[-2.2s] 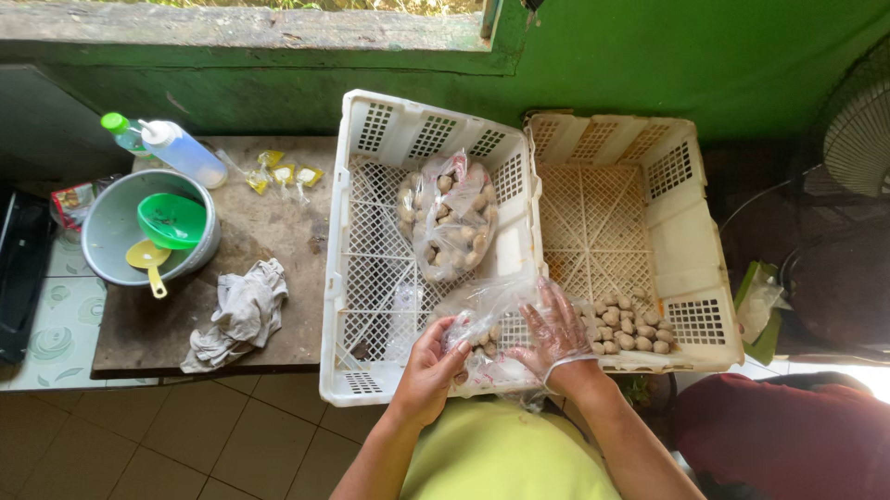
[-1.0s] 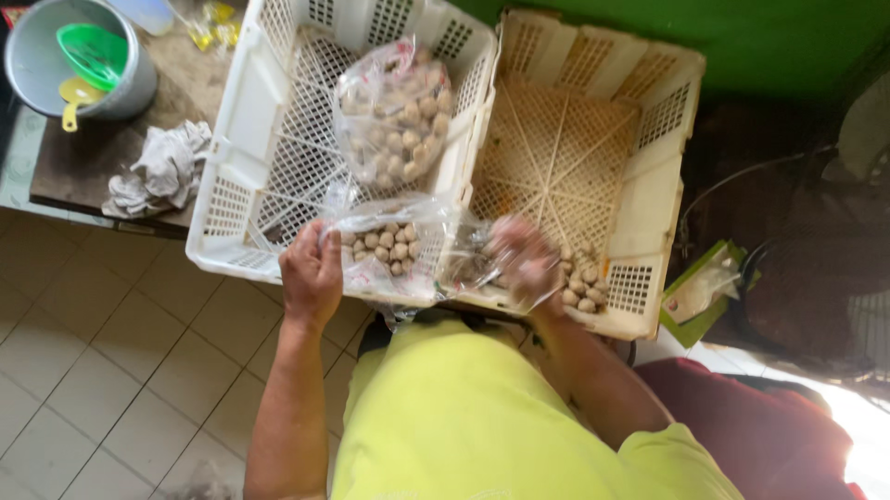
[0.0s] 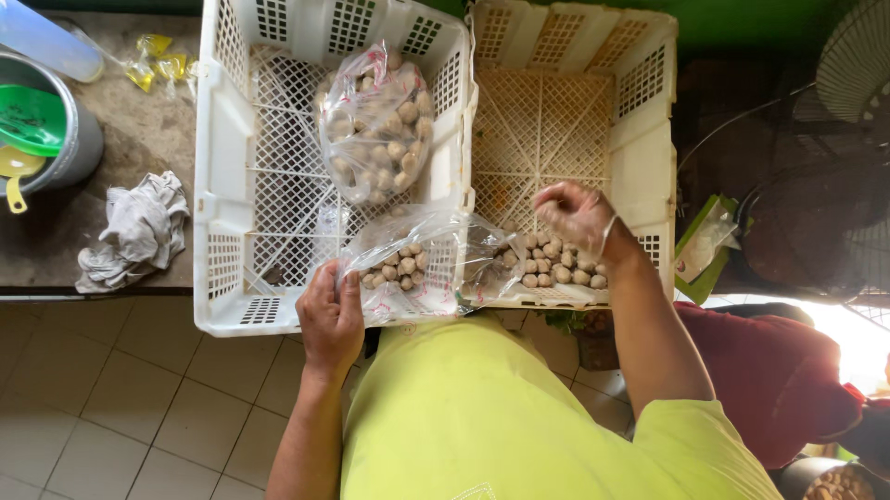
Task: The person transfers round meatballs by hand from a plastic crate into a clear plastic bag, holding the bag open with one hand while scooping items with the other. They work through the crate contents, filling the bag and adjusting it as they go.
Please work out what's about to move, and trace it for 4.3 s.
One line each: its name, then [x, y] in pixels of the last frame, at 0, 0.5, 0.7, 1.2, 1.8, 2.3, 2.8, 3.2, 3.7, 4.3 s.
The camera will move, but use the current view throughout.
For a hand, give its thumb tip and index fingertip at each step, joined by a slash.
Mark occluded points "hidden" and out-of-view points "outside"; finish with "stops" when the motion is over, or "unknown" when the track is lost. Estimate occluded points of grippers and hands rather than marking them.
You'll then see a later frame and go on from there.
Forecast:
clear plastic bag partly filled with meatballs: [414, 261] [403, 268] [399, 269] [412, 264] [412, 265] [418, 266] [418, 261] [402, 266] stops
left hand: [351, 269]/[351, 265] [322, 281]/[326, 271] [315, 285]/[319, 278] [340, 270]/[344, 261] [357, 269]/[361, 266] [356, 271]/[365, 269] [343, 274]/[351, 274] [314, 282]/[319, 280] [301, 287]/[304, 282] [307, 279]/[312, 275]
right hand: [536, 213]/[532, 207] [462, 184]/[452, 186] [460, 184]/[450, 178] [541, 125]/[543, 128] [509, 248]/[507, 233] [598, 238]/[607, 234] [555, 283]/[557, 234] [494, 244]/[487, 238] [499, 268]/[488, 251] [508, 258]/[503, 248]

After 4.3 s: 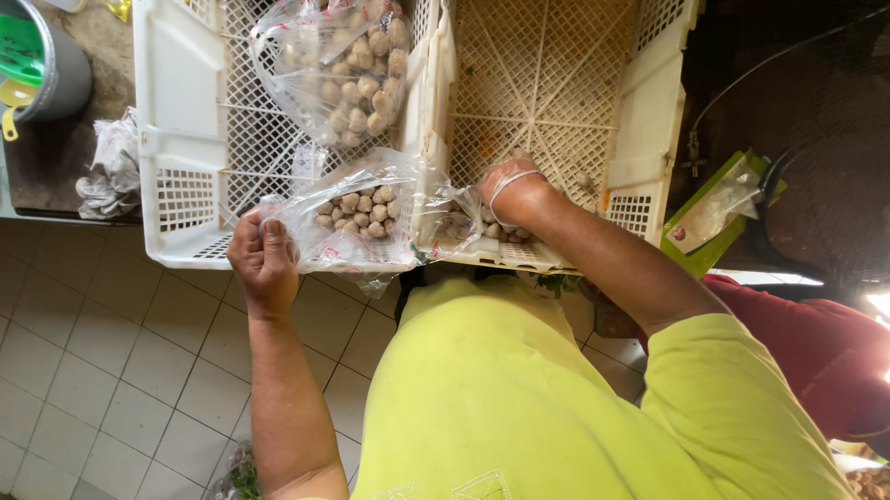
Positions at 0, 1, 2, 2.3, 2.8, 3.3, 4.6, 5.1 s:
clear plastic bag partly filled with meatballs: [369, 212] [380, 209] [396, 207] [389, 211] [381, 211] [389, 209] [407, 214] [405, 205]
left hand: [272, 219]/[279, 216] [295, 211]/[307, 208] [324, 212]/[326, 209] [313, 211]/[319, 213] [297, 216]/[308, 218] [312, 208]/[321, 214] [349, 213]/[356, 208] [335, 202]/[343, 203]
right hand: [498, 211]/[496, 201] [573, 229]/[551, 212] [550, 209]/[555, 194] [557, 170]/[562, 154] [514, 166]/[515, 141] [567, 201]/[567, 201] [591, 197]/[585, 199] [432, 239]/[428, 203]

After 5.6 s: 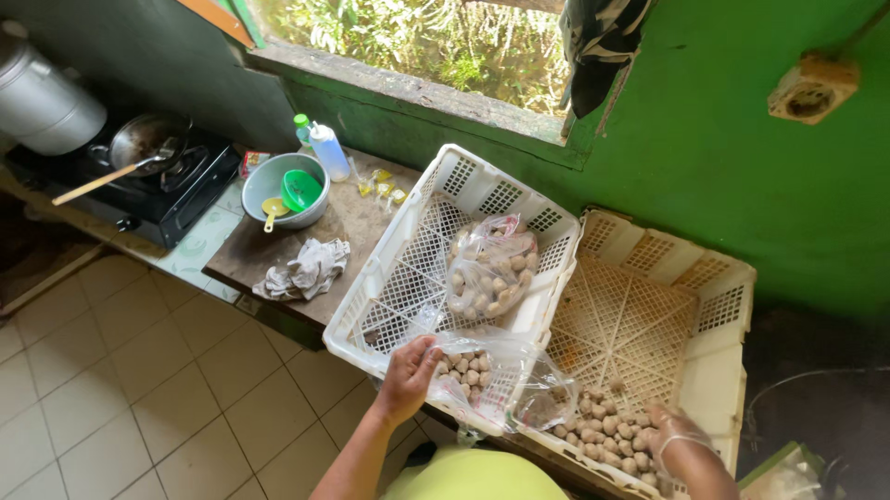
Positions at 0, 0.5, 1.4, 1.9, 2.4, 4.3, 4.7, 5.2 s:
left hand: [439, 350]/[444, 352] [435, 343]/[434, 351] outside unknown
right hand: [638, 428]/[643, 409] [625, 433]/[627, 413] [631, 421]/[638, 412] [628, 422]/[634, 413] [630, 425]/[628, 417] [624, 427]/[629, 416] [658, 402]/[662, 393] [499, 404]/[494, 386]

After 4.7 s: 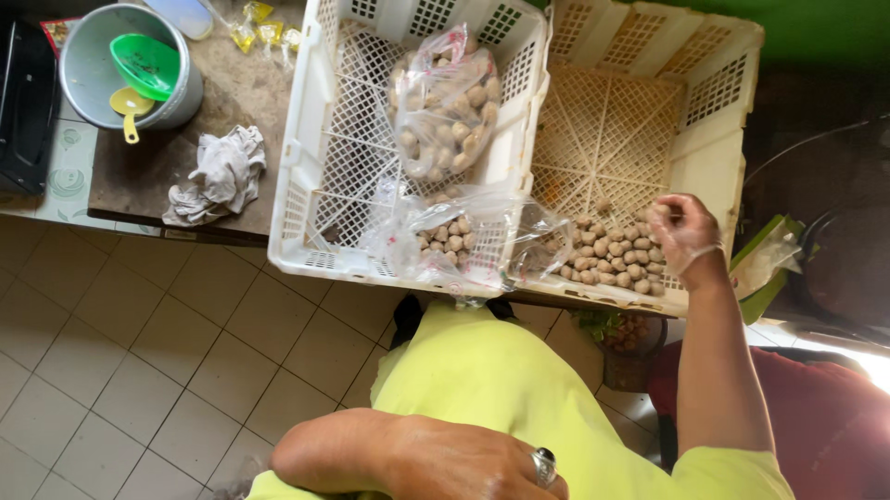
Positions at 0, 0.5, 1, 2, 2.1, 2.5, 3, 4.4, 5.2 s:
left hand: outside [426, 236]/[396, 188] [403, 234]/[401, 197] [419, 231]/[407, 210] [423, 232]/[411, 209] [431, 240]/[425, 216] [436, 252]/[431, 215] [428, 233]/[428, 218] [427, 243]/[432, 225]
right hand: [648, 214]/[651, 203] [489, 263]/[481, 247] [596, 214]/[593, 198] [624, 213]/[622, 205] [581, 251]/[570, 237] [574, 231]/[577, 219] [617, 248]/[621, 247] [636, 296]/[625, 290] [638, 244]/[654, 217]

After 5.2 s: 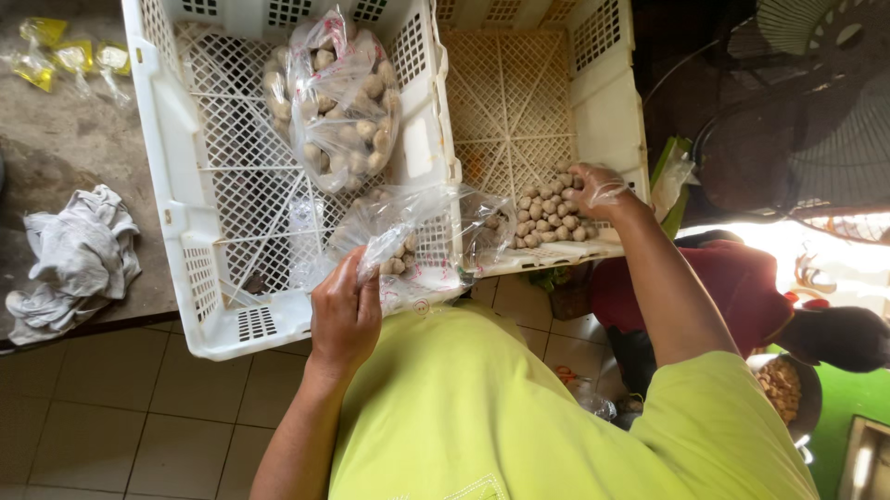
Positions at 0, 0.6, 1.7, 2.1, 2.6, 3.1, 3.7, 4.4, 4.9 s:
clear plastic bag partly filled with meatballs: [410, 243] [413, 244] [413, 240] [433, 230] [428, 239] [405, 245] [412, 243] [408, 245] [404, 236]
left hand: [373, 265]/[371, 243] [356, 280]/[347, 261] [385, 256]/[368, 226] [406, 235]/[392, 208] [396, 243]/[382, 216] [369, 264]/[360, 239] [370, 266]/[357, 243] [362, 269]/[358, 240] [352, 273]/[336, 228]
right hand: [561, 194]/[568, 164] [506, 229]/[494, 223] [494, 123]/[492, 121] [468, 183]/[469, 179] [525, 191]/[524, 188] [526, 170]/[522, 154] [540, 122]/[542, 139] [490, 253]/[487, 228] [476, 233]/[495, 227]

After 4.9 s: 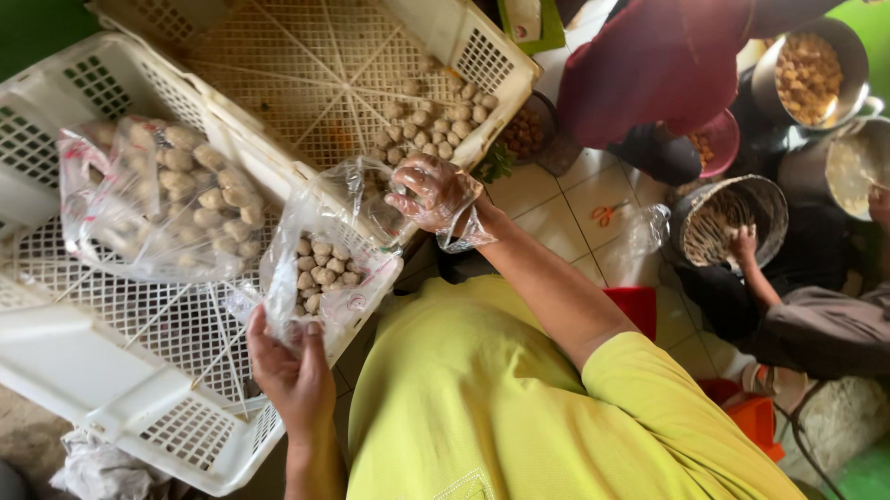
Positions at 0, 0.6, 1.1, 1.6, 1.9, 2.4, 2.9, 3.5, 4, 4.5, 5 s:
left hand: [310, 322]/[266, 300] [286, 330]/[271, 320] [286, 331]/[276, 324] [287, 315]/[273, 311] [295, 300]/[275, 298] [302, 296]/[288, 284] [296, 308]/[287, 292] [300, 304]/[282, 295] [296, 319]/[282, 308] [290, 321]/[279, 309] [294, 314]/[283, 303]
right hand: [390, 197]/[398, 179] [385, 201]/[389, 192] [423, 191]/[408, 174] [429, 90]/[403, 81] [428, 78]/[404, 77] [394, 237]/[361, 233] [397, 132]/[386, 119] [359, 87]/[352, 80] [360, 150]/[340, 146] [433, 116]/[418, 117] [416, 218]/[406, 205]

